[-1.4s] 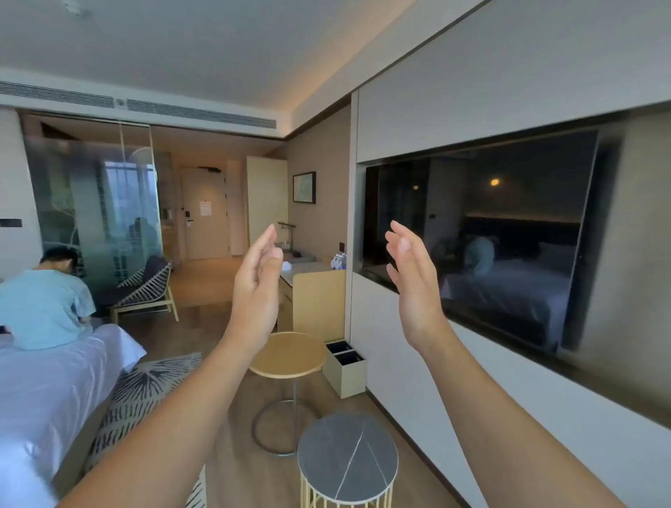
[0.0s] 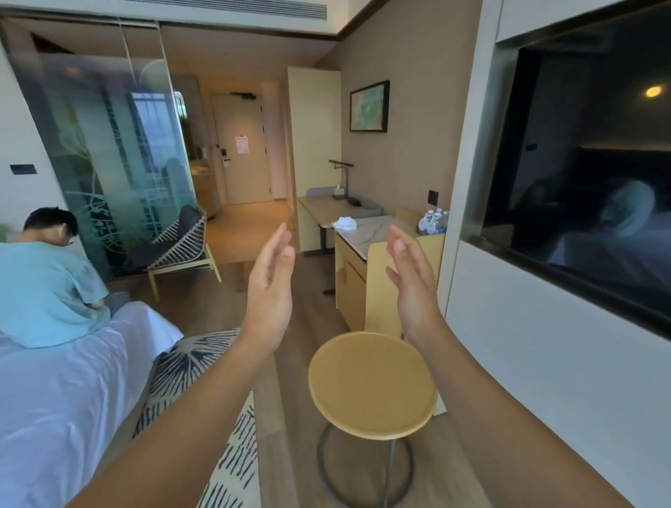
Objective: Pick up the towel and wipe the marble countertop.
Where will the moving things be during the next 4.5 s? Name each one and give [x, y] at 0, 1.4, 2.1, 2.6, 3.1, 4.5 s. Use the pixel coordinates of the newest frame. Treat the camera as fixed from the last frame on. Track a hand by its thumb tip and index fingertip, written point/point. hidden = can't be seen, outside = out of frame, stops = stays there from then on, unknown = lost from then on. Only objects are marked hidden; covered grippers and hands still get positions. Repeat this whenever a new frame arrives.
left hand: [289, 244]/[283, 222] [224, 193]/[224, 186] [247, 176]/[246, 174] [260, 172]/[260, 171] [302, 175]/[304, 174] [346, 219]/[354, 219]
right hand: [395, 240]/[387, 225] [257, 185]/[261, 186] [271, 169]/[272, 171] [278, 171]/[281, 172] [314, 175]/[319, 176] [347, 222]/[356, 221]

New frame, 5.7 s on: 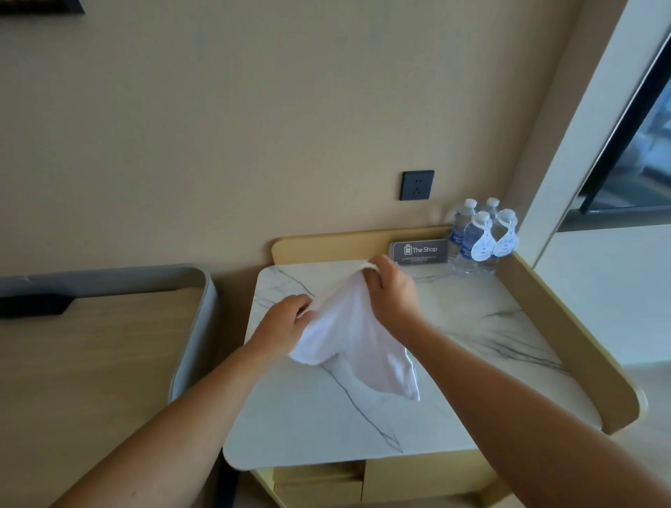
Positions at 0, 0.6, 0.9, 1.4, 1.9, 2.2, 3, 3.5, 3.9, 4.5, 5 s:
small white towel: [351, 330] [365, 308] [324, 304] [165, 436] outside hidden hidden hidden hidden hidden hidden
left hand: [311, 311]/[305, 320] [288, 280]/[294, 275] [247, 271]/[257, 276] outside outside unknown
right hand: [371, 270]/[369, 276] [392, 232]/[403, 251] [340, 231]/[337, 259] [218, 336]/[209, 292] outside outside unknown

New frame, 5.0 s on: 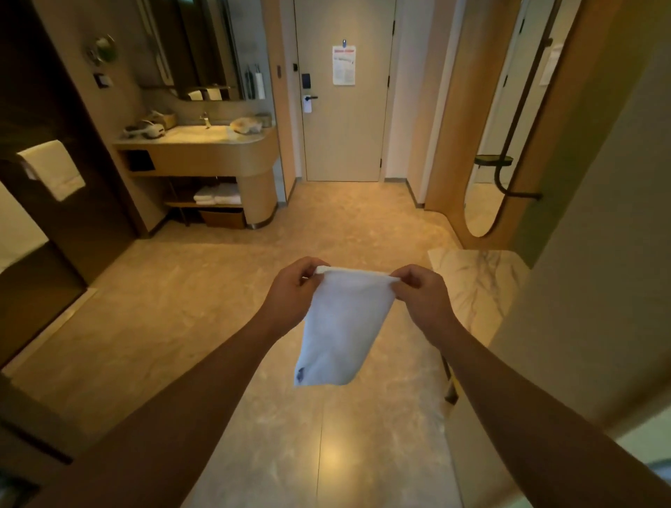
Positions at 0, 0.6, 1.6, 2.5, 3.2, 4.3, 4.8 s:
small white towel: [343, 322] [353, 211] [430, 179] [518, 191] [511, 234] [484, 349] [486, 350]
left hand: [318, 275]/[331, 271] [340, 172]/[346, 169] [422, 168]/[428, 162] [522, 177]/[523, 175] [504, 223]/[523, 223] [476, 341]/[489, 344] [489, 346]/[505, 346]
right hand: [394, 290]/[390, 286] [370, 192]/[372, 192] [445, 179]/[453, 177] [543, 187]/[539, 195] [518, 244]/[537, 245] [480, 360]/[498, 362] [471, 337]/[498, 346]

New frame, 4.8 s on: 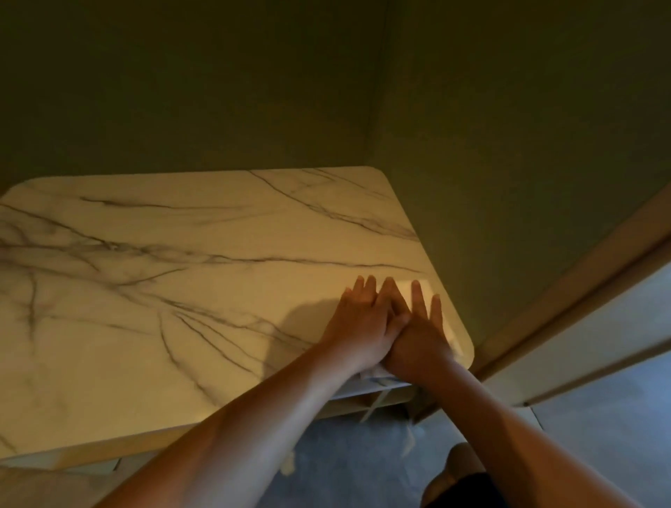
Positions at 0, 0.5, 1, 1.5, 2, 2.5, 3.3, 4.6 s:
small white towel: [404, 319] [379, 302] [365, 247] [352, 206] [353, 189] [345, 189] [233, 194] [34, 209]
left hand: [403, 309]/[387, 275] [378, 288]/[377, 257] [359, 235]/[361, 211] [346, 198]/[346, 180] [346, 180]/[340, 167] [336, 183]/[333, 167] [220, 189]/[224, 173] [17, 202]/[19, 185]
right hand: [357, 350]/[372, 290] [381, 300]/[383, 276] [369, 239]/[372, 223] [356, 191]/[357, 178] [353, 174]/[352, 164] [346, 178]/[347, 165] [234, 185]/[239, 170] [27, 199]/[23, 181]

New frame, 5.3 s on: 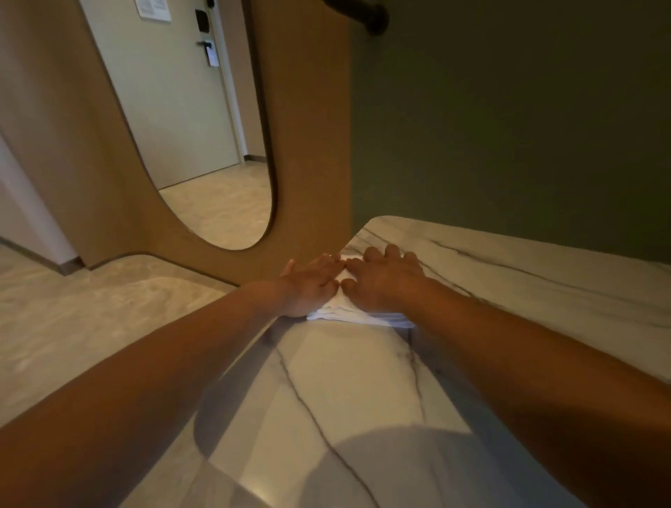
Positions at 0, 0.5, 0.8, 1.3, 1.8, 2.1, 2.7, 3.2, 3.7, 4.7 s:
small white towel: [343, 293] [304, 348] [284, 386] [357, 461] outside outside outside outside outside outside
left hand: [335, 279]/[344, 259] [303, 315]/[308, 316] [289, 348]/[296, 316] [366, 439]/[355, 362] outside/[598, 464] outside outside outside outside outside
right hand: [345, 277]/[349, 262] [308, 334]/[314, 294] [286, 371]/[298, 320] [350, 461]/[360, 375] outside/[614, 474] outside unknown

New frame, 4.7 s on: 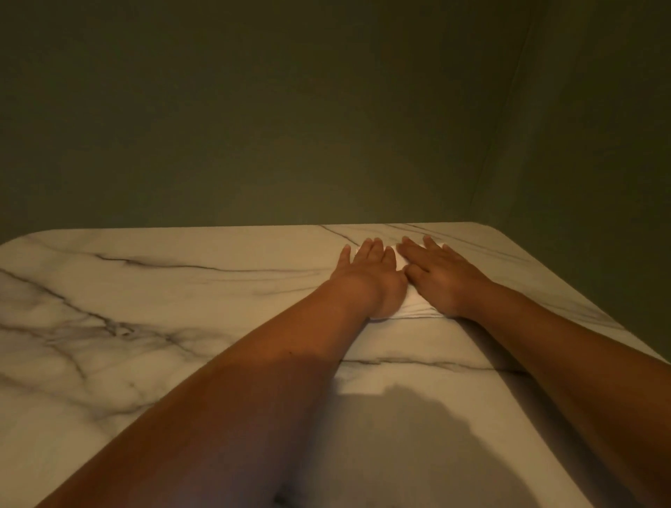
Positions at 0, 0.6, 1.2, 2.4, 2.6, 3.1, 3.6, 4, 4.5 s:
small white towel: [409, 285] [236, 283] [77, 302] [206, 329] [275, 323] [416, 317] [484, 332] [508, 359] [451, 372]
left hand: [397, 267]/[386, 242] [220, 266]/[225, 241] [52, 283]/[70, 256] [196, 313]/[203, 278] [268, 306]/[269, 272] [410, 299]/[399, 268] [479, 313]/[463, 280] [506, 336]/[489, 297] [445, 351]/[437, 306]
right hand: [407, 263]/[396, 241] [235, 265]/[236, 240] [67, 281]/[82, 252] [208, 313]/[211, 274] [283, 307]/[279, 270] [429, 299]/[412, 267] [500, 315]/[480, 280] [525, 340]/[503, 297] [462, 349]/[447, 306]

